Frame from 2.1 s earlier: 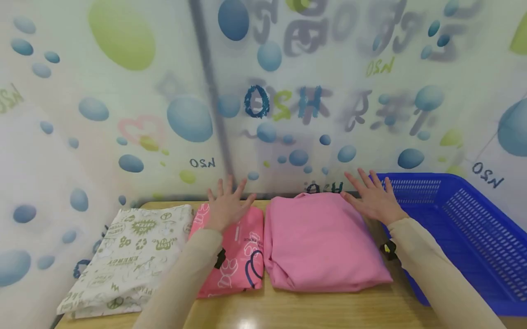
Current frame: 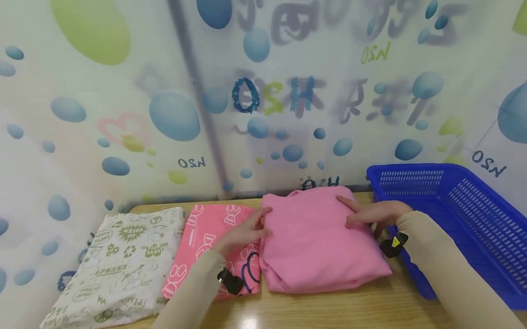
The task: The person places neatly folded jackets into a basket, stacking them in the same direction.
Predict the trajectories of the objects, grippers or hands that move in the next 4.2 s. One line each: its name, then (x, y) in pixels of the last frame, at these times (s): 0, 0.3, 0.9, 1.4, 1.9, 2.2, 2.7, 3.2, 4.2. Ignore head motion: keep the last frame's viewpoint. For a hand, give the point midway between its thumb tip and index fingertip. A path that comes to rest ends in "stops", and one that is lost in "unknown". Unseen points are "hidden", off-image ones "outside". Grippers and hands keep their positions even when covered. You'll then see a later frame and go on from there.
plain pink folded jacket: (317, 240) (313, 239) (309, 236) (308, 224) (306, 218) (306, 215) (311, 213) (326, 207) (369, 198)
left hand: (267, 219) (265, 217) (264, 215) (260, 210) (257, 203) (256, 199) (257, 194) (266, 187) (306, 178)
right hand: (336, 211) (333, 212) (330, 207) (331, 195) (335, 189) (338, 183) (342, 182) (357, 177) (411, 173)

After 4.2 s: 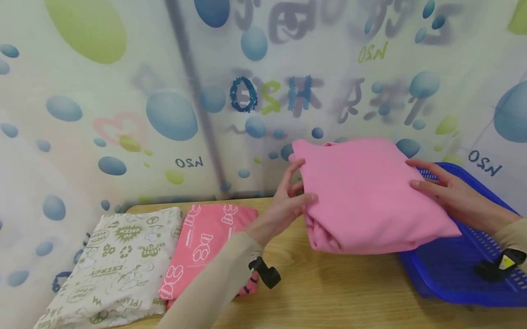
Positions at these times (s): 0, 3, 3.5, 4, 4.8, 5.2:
plain pink folded jacket: (366, 196) (455, 221) (447, 227) (443, 228) (438, 228) (438, 228)
left hand: (305, 177) (403, 206) (400, 211) (398, 214) (339, 215) (320, 218)

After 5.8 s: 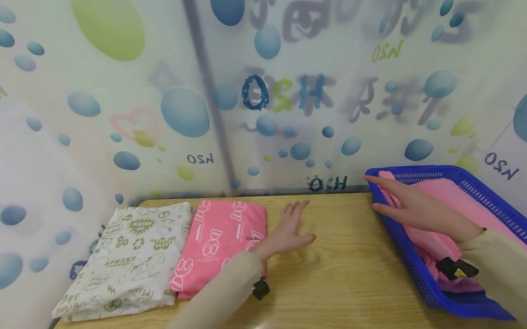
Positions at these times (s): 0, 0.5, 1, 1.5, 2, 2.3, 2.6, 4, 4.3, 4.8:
coral pink cartoon-print folded jacket: (222, 247) (222, 247) (222, 247) (222, 247) (222, 247) (222, 247) (222, 247) (242, 246) (241, 246) (246, 245)
left hand: (308, 218) (296, 208) (284, 212) (267, 216) (247, 224) (237, 223) (217, 227) (217, 235) stops
right hand: (363, 191) (339, 190) (320, 201) (302, 219) (287, 230) (277, 232) (267, 235) (264, 229) stops

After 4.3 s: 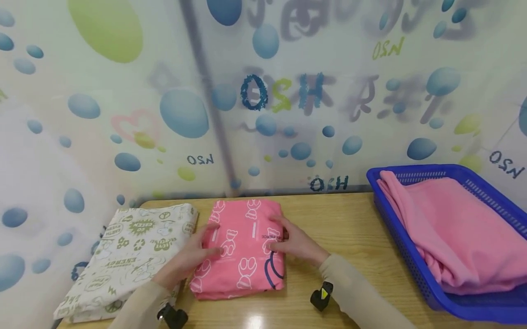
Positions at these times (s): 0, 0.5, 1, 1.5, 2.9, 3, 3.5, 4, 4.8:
coral pink cartoon-print folded jacket: (240, 248) (246, 246) (258, 241) (269, 235) (291, 214) (294, 214) (317, 211) (349, 205) (392, 194)
left hand: (217, 237) (216, 236) (226, 233) (237, 227) (254, 206) (255, 205) (273, 201) (300, 194) (339, 184)
right hand: (264, 230) (267, 229) (277, 224) (290, 219) (315, 201) (317, 200) (340, 193) (372, 185) (412, 173)

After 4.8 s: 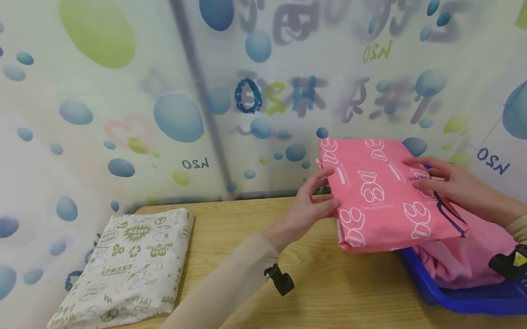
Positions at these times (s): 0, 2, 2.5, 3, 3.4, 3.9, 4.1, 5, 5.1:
coral pink cartoon-print folded jacket: (385, 193) (454, 205) (451, 211) stops
left hand: (333, 184) (424, 210) unknown
right hand: (404, 172) (457, 185) (452, 190) unknown

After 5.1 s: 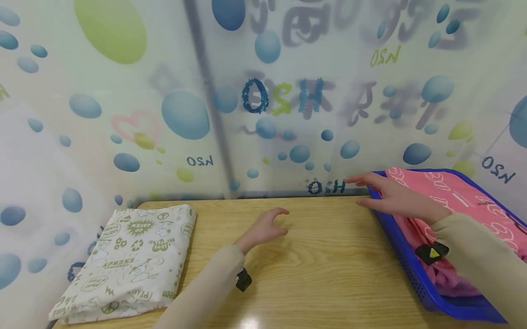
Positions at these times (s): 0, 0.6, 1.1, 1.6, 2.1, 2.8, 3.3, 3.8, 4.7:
white folded jacket with green print: (131, 262) (131, 262) (131, 262) (131, 262) (131, 262) (131, 262) (131, 262) (139, 262) (152, 261)
left hand: (284, 221) (265, 223) (252, 218) (241, 218) (226, 220) (190, 224) (148, 231) unknown
right hand: (346, 191) (318, 198) (298, 203) (290, 217) (287, 227) (258, 238) (260, 241) (265, 243) (251, 249)

